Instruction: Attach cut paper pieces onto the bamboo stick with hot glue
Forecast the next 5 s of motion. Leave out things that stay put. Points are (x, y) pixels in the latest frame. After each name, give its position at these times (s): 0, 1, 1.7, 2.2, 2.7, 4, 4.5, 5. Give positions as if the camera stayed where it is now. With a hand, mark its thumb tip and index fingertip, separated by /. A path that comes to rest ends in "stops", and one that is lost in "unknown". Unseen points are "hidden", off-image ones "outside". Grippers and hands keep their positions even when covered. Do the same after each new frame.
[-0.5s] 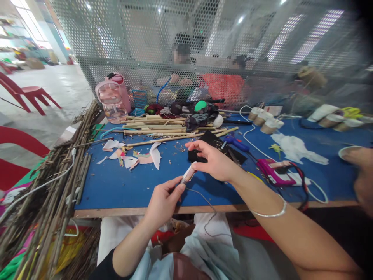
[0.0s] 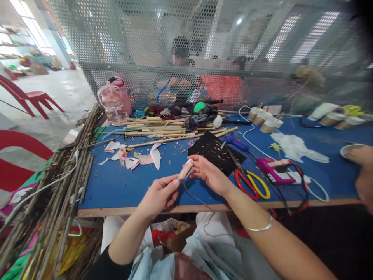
short bamboo stick with white paper: (185, 171) (184, 180) (181, 172) (198, 185) (180, 170) (188, 186) (179, 171) (188, 183)
thin gray string: (210, 211) (225, 201) (209, 225) (219, 202) (186, 186) (219, 203) (219, 209) (221, 199)
left hand: (180, 179)/(185, 175) (187, 184)/(188, 178) (178, 183)/(177, 175) (192, 199)/(193, 189) (179, 184)/(179, 175) (190, 193)/(192, 184) (178, 187)/(176, 176) (189, 193)/(189, 183)
right hand: (198, 159)/(189, 159) (188, 174)/(188, 178) (188, 202)/(188, 208) (180, 174)/(181, 172) (193, 190)/(189, 195) (185, 178)/(185, 183) (189, 198)/(190, 198) (183, 172)/(184, 177)

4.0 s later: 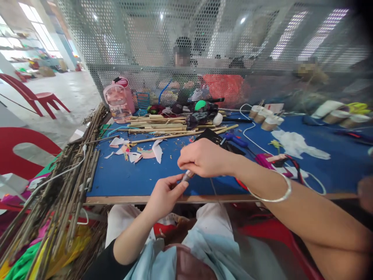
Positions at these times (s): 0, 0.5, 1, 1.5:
short bamboo stick with white paper: (187, 177) (179, 163) (187, 174) (181, 168)
thin gray string: (214, 189) (215, 197) (216, 186) (212, 204)
left hand: (188, 182)/(190, 175) (177, 176)/(176, 168) (187, 182)/(188, 175) (177, 178)/(176, 169)
right hand: (184, 167)/(183, 172) (188, 187)/(188, 188) (182, 162)/(183, 167) (179, 183)/(181, 185)

